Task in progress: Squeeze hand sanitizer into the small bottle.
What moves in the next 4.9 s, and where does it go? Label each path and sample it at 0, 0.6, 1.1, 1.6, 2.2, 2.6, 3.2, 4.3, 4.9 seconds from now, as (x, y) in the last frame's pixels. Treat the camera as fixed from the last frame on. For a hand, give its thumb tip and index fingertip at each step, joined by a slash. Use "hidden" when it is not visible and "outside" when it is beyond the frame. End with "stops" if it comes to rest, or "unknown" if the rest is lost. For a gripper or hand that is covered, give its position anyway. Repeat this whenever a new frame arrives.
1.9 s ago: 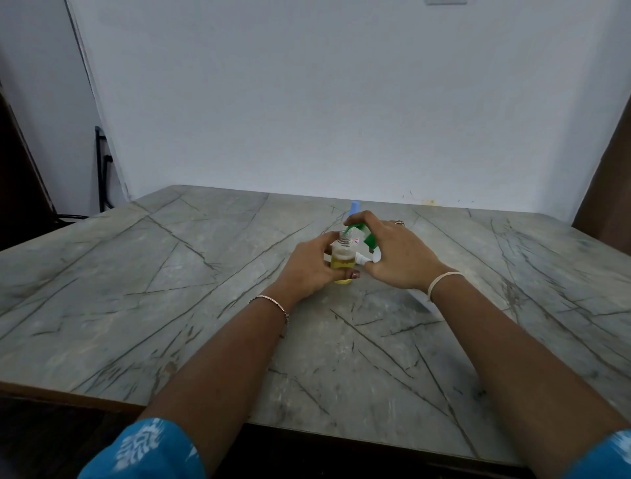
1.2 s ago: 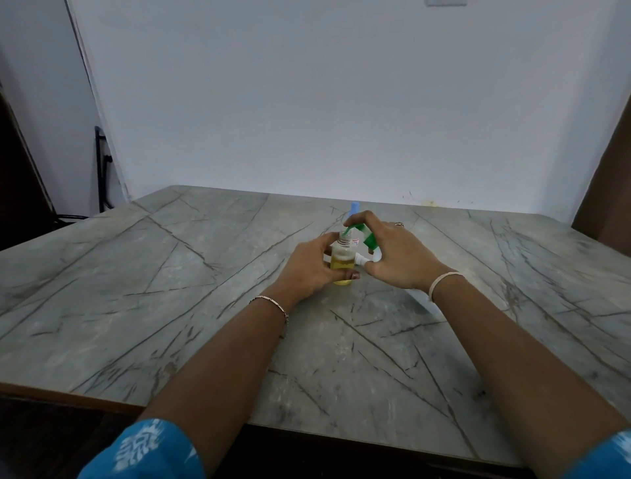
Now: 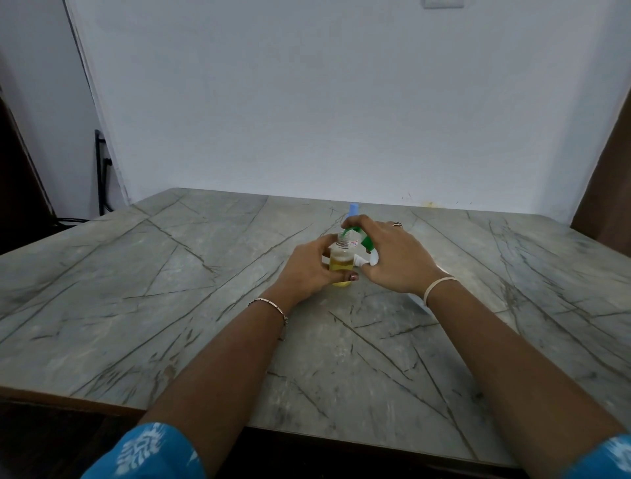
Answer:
right hand: (353, 259)/(347, 223) (369, 274)/(346, 205) (359, 265)/(351, 220) (365, 267)/(348, 220) (362, 263)/(346, 212) (361, 266)/(349, 222) stops

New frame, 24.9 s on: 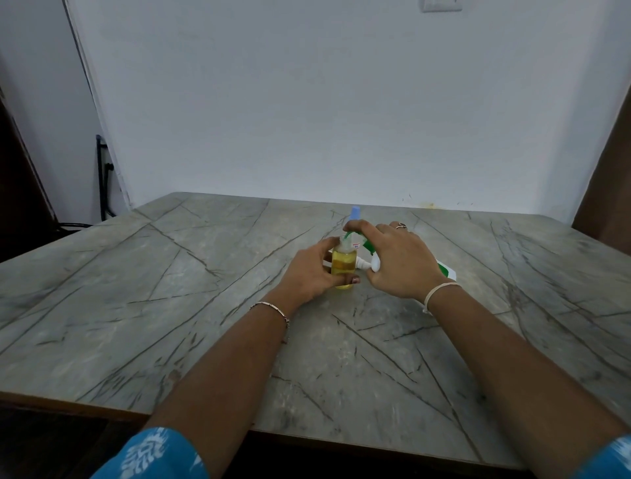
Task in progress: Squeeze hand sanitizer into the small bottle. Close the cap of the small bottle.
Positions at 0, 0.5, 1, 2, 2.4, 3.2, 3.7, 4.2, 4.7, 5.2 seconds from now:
small clear bottle of yellow liquid: (344, 266) (344, 265) (344, 265) (344, 265) (344, 265) (344, 264) (344, 263) (342, 263) (330, 260) (318, 257)
white sanitizer bottle with green pump: (396, 271) (396, 270) (395, 269) (396, 269) (396, 271) (404, 267) (421, 254) (428, 251) stops
left hand: (361, 279)/(342, 241) (361, 279)/(344, 242) (362, 279)/(345, 243) (361, 279)/(341, 238) (361, 278)/(340, 239) (362, 276)/(342, 237) (362, 277)/(352, 240) (361, 277)/(348, 239) (347, 272)/(326, 239) (335, 267)/(309, 242)
right hand: (363, 265)/(349, 224) (364, 264)/(349, 225) (362, 264)/(350, 226) (358, 264)/(351, 225) (358, 265)/(350, 224) (368, 262)/(365, 195) (404, 233)/(431, 174) (415, 230)/(447, 179) (414, 212)/(458, 172) (351, 261)/(349, 230)

